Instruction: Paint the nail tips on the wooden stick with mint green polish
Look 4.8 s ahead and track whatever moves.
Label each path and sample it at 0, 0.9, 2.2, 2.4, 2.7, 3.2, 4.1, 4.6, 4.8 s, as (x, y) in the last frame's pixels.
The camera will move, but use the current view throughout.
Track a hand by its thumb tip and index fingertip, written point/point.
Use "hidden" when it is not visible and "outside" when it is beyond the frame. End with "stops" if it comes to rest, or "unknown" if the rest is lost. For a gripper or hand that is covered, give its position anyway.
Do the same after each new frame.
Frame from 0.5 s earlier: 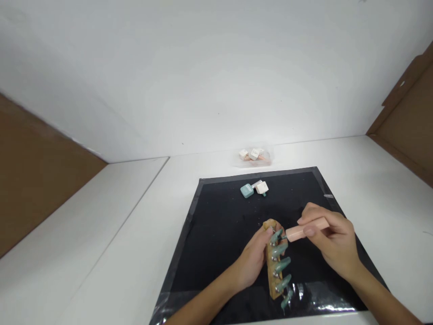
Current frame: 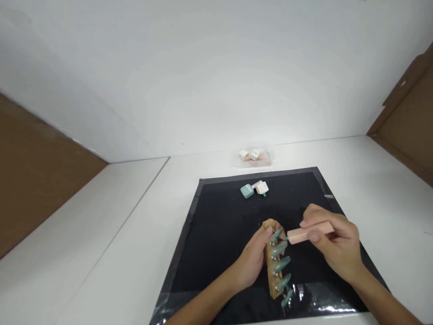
pink-handled nail polish brush: (309, 233) (306, 231) (311, 229) (308, 223) (304, 229) (313, 223) (308, 232) (316, 220) (307, 238)
left hand: (276, 222)/(277, 239) (273, 218)/(277, 227) (271, 223)/(276, 237) (271, 224)/(277, 238) (271, 224)/(276, 238) (270, 226)/(277, 240) (277, 231)/(281, 246) stops
right hand: (306, 229)/(300, 231) (300, 232)/(293, 231) (305, 222)/(302, 227) (303, 218)/(303, 223) (298, 223)/(298, 229) (306, 216)/(305, 222) (300, 222)/(304, 234) (309, 210)/(310, 225) (298, 228)/(302, 238)

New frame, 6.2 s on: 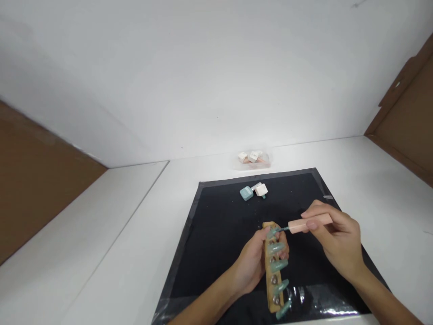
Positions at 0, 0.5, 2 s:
right hand: (303, 215)/(303, 222) (293, 226)/(296, 228) (300, 219)/(300, 229)

